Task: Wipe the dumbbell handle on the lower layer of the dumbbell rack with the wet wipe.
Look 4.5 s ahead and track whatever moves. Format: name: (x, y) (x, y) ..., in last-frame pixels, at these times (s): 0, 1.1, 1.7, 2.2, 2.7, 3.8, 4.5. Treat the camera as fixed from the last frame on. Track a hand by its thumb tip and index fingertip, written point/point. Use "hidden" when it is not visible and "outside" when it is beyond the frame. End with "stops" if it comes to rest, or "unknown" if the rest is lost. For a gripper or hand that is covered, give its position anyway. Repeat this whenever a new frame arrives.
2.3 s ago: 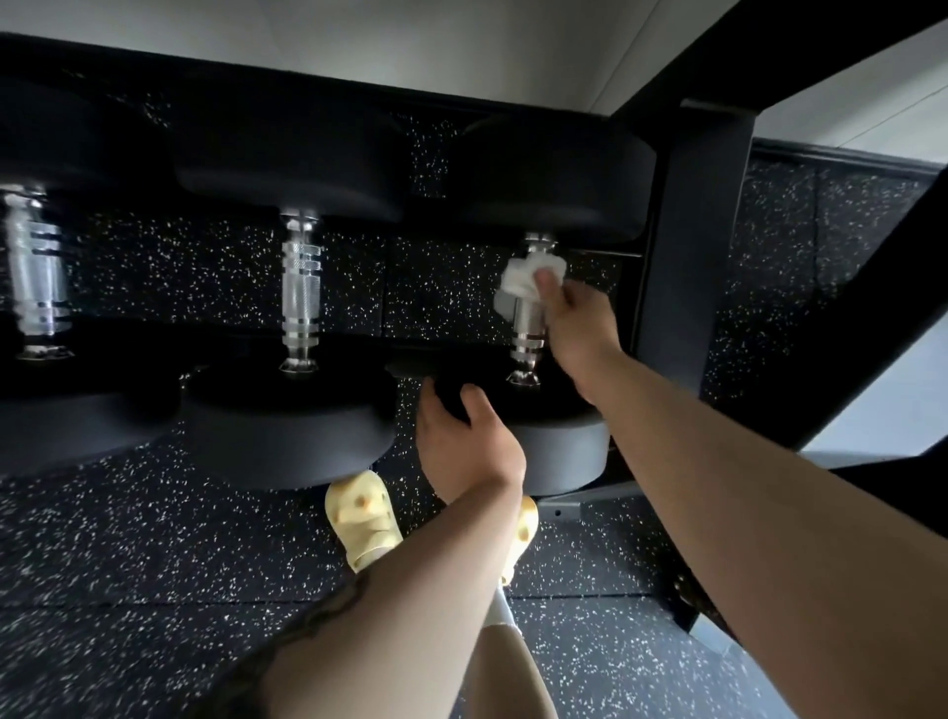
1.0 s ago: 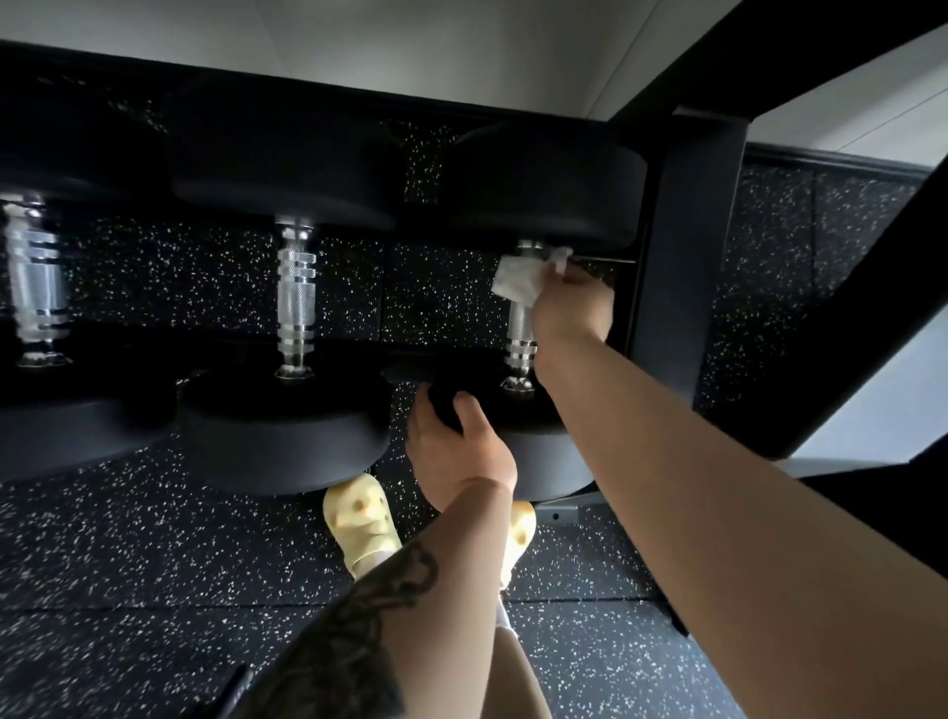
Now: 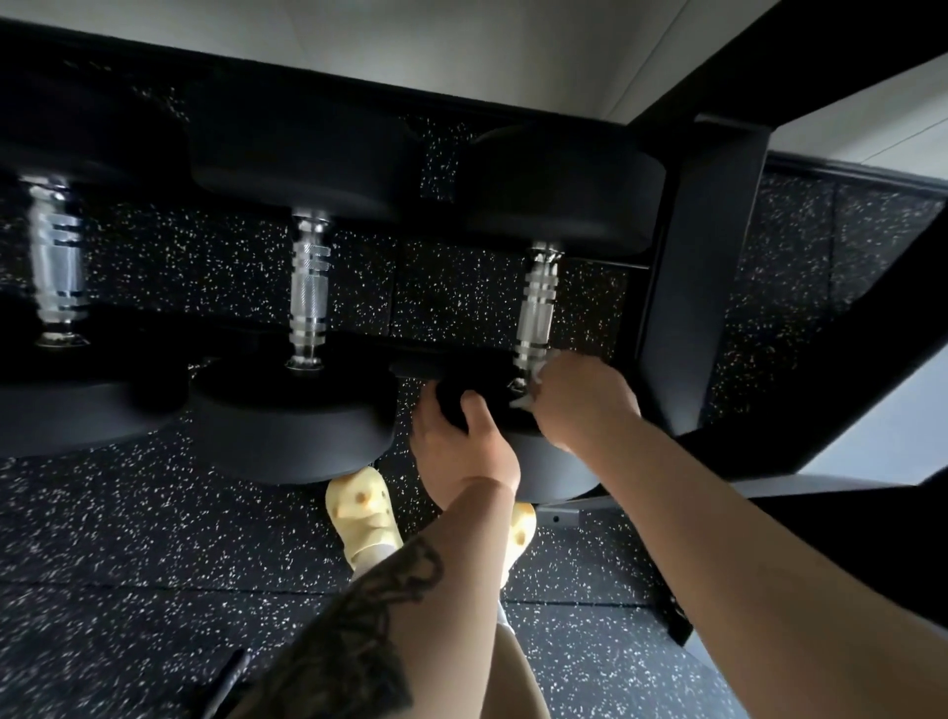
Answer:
white wet wipe: (533, 379) (535, 382) (534, 313) (536, 308) (454, 380) (342, 370) (268, 351)
left hand: (463, 395)/(441, 370) (461, 396)/(439, 372) (463, 395)/(446, 376) (461, 391)/(442, 373) (352, 399)/(357, 363) (208, 361)/(222, 350) (213, 360)/(224, 350)
right hand: (560, 408)/(557, 381) (539, 390)/(554, 390) (545, 305)/(526, 308) (557, 291)/(535, 293) (474, 404)/(457, 353) (338, 352)/(322, 356) (281, 357)/(250, 353)

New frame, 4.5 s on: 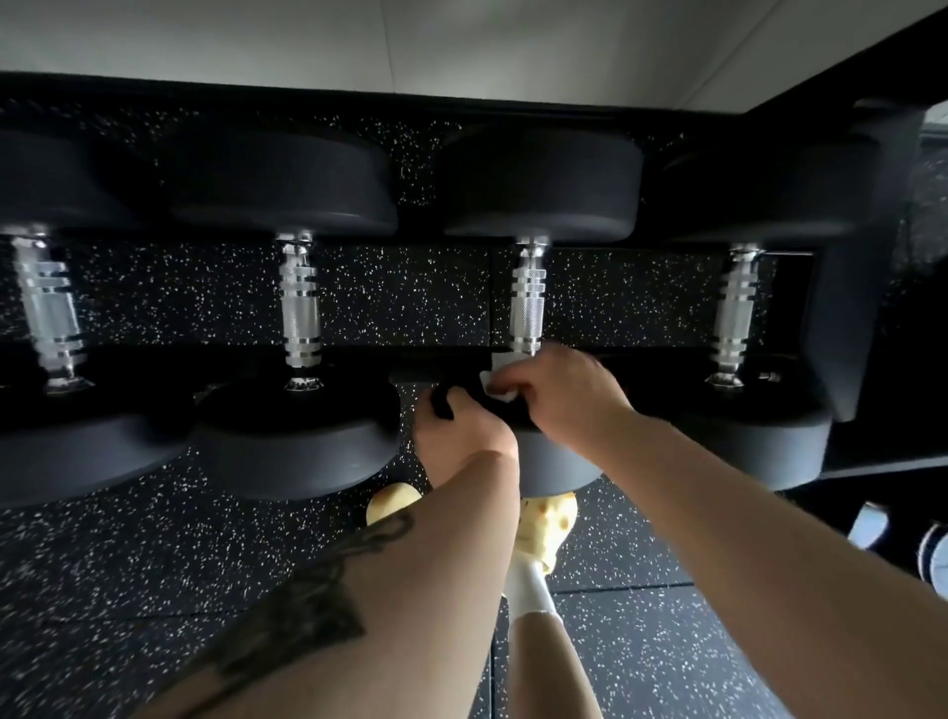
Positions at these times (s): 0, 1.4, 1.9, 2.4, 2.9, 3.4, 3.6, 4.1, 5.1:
white wet wipe: (505, 374) (549, 293) (522, 290) (517, 283) (511, 277) (540, 258) (552, 274) (548, 348) (518, 322)
right hand: (523, 378)/(484, 377) (559, 287)/(539, 284) (535, 271)/(526, 258) (510, 306)/(507, 309) (554, 310)/(535, 276) (553, 269)/(549, 257) (542, 280)/(525, 292) (543, 362)/(533, 362) (543, 315)/(541, 303)

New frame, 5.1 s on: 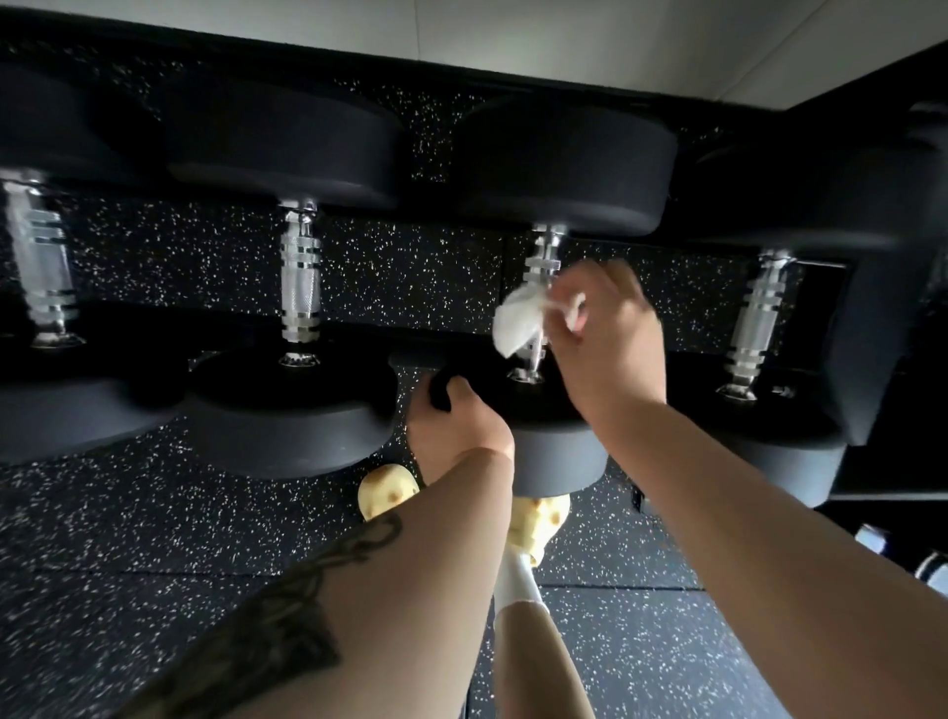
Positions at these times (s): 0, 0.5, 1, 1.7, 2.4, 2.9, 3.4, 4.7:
white wet wipe: (526, 316) (523, 266) (574, 269) (523, 356) (310, 355) (327, 361) (256, 367) (327, 252)
left hand: (449, 383)/(448, 366) (450, 381)/(441, 365) (446, 380)/(439, 365) (403, 370)/(417, 336) (216, 370)/(217, 340) (229, 363)/(264, 343) (216, 366)/(235, 335) (224, 366)/(244, 349)
right hand: (554, 311)/(553, 298) (552, 264)/(545, 251) (573, 295)/(574, 287) (525, 345)/(557, 378) (304, 360)/(321, 366) (326, 371)/(325, 366) (276, 360)/(242, 344) (327, 252)/(328, 231)

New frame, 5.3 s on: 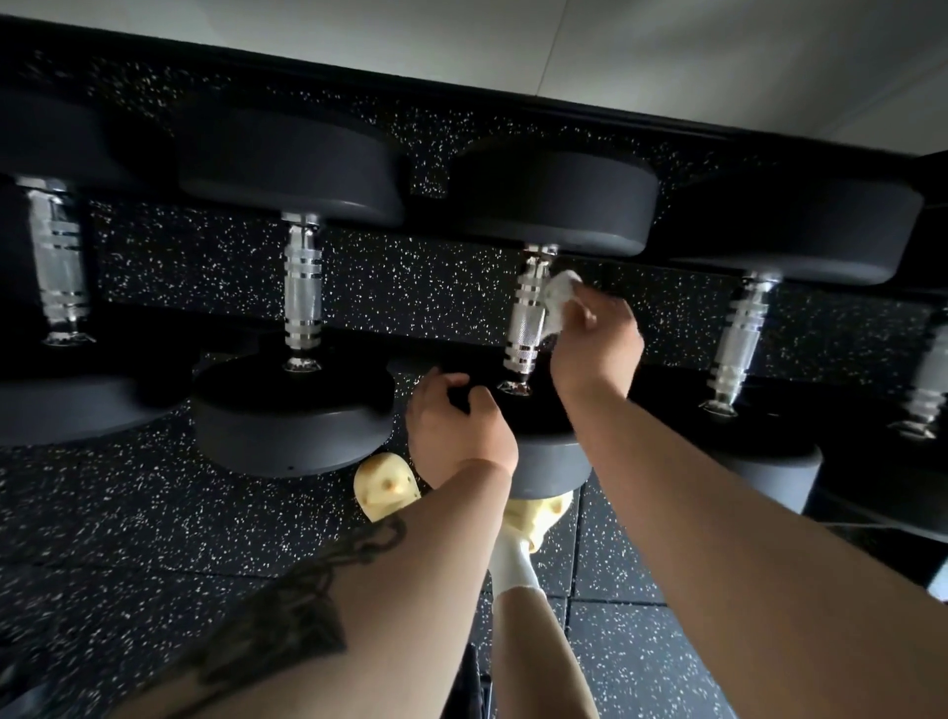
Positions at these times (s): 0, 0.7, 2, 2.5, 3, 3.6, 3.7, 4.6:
white wet wipe: (558, 299) (519, 299) (534, 390) (547, 342) (560, 293) (512, 265) (513, 265) (438, 396)
left hand: (471, 393)/(474, 375) (473, 394)/(477, 376) (473, 392)/(476, 377) (469, 388)/(477, 378) (468, 387)/(477, 377) (468, 384)/(476, 375) (468, 384)/(476, 375) (287, 393)/(296, 364)
right hand: (574, 304)/(567, 275) (554, 284)/(532, 287) (526, 390)/(543, 403) (504, 375)/(499, 378) (554, 289)/(552, 299) (519, 278)/(505, 272) (531, 280)/(514, 261) (448, 387)/(461, 385)

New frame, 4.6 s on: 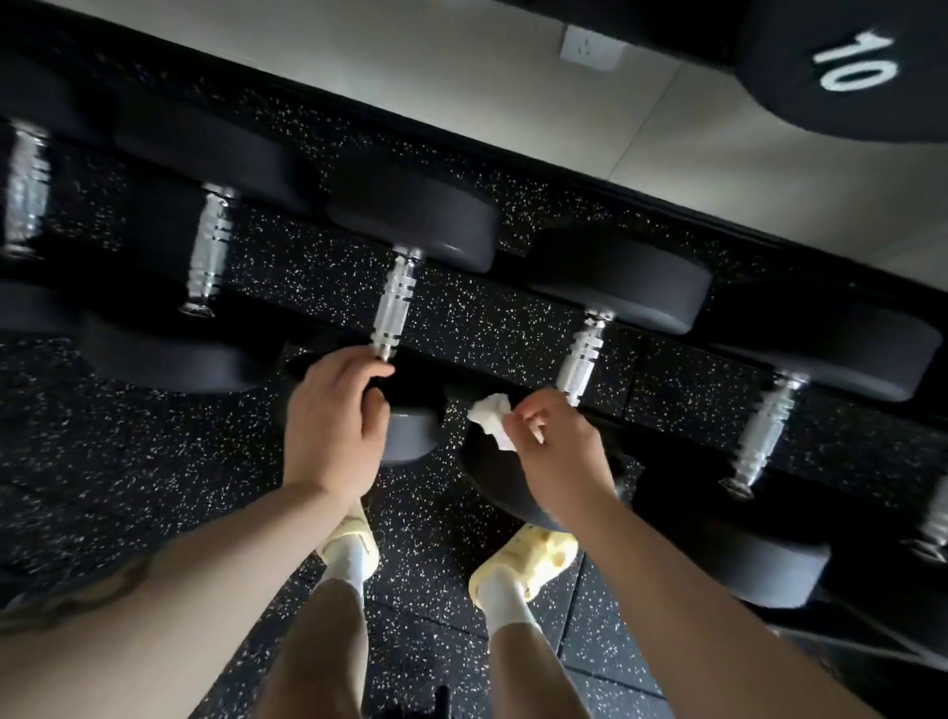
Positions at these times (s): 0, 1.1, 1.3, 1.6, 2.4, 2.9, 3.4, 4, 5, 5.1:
white wet wipe: (493, 418) (404, 368) (326, 343) (349, 349) (408, 267) (397, 266) (414, 272) (439, 274) (423, 310) (425, 329)
left hand: (371, 389)/(382, 367) (310, 351)/(325, 345) (306, 347)/(331, 353) (314, 356)/(329, 350) (308, 354)/(333, 350) (312, 355)/(334, 350) stops
right hand: (505, 412)/(514, 412) (402, 372)/(406, 373) (330, 350)/(330, 352) (363, 342)/(360, 350) (418, 273)/(399, 255) (395, 284)/(396, 275) (400, 275)/(406, 274) (442, 274)/(430, 273) (410, 314)/(425, 312) (413, 333)/(432, 328)

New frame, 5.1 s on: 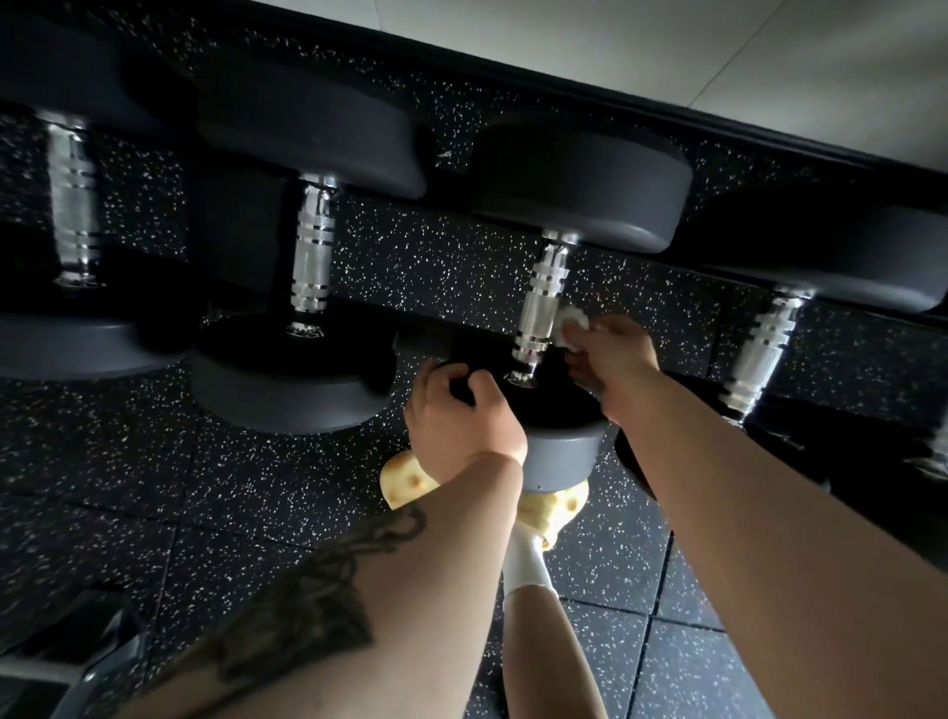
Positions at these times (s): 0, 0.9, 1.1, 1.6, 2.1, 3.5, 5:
white wet wipe: (569, 325) (544, 374) (541, 365) (572, 258) (560, 319) (566, 264) (515, 352)
right hand: (556, 330)/(576, 322) (571, 380)/(564, 385) (547, 366)/(543, 377) (560, 267)/(535, 267) (553, 356)/(540, 344) (574, 273)/(562, 254) (521, 377)/(499, 372)

